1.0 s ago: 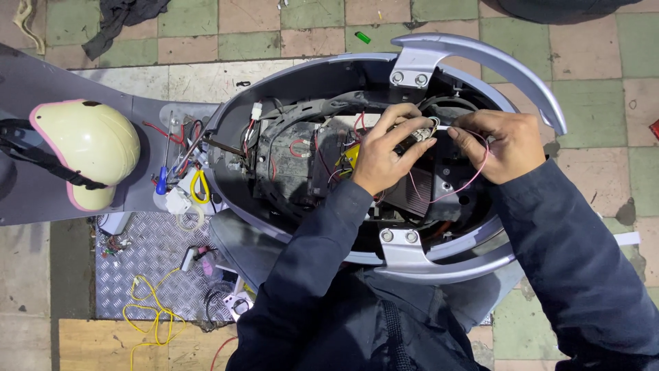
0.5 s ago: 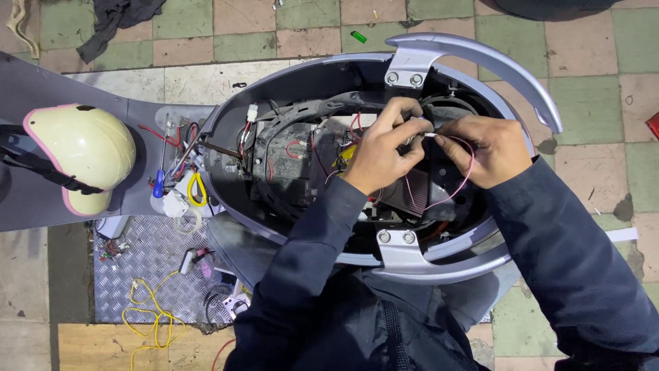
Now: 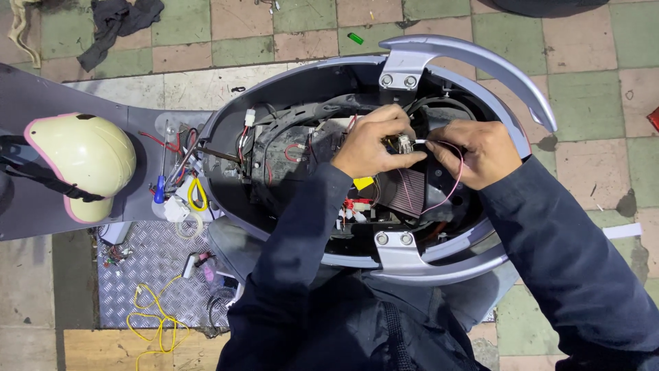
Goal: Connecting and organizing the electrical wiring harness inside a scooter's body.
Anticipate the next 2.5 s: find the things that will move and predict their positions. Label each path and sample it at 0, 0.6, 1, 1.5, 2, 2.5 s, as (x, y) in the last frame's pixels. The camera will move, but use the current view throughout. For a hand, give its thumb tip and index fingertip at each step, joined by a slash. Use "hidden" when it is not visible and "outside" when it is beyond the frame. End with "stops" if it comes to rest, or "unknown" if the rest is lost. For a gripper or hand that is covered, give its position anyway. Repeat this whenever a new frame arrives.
pink wire with white-sleeved terminal: (461, 168) (461, 163) (463, 155) (459, 157) (458, 151) (455, 145)
left hand: (420, 155)/(412, 140) (416, 145)/(415, 129) (416, 137)/(418, 126) (414, 133)/(414, 123) (415, 132)/(417, 120) (423, 136)/(424, 125)
right hand: (427, 144)/(425, 142) (427, 138)/(430, 140) (430, 138)/(433, 145) (432, 133)/(436, 125) (436, 127)/(437, 128) (436, 126)/(438, 126)

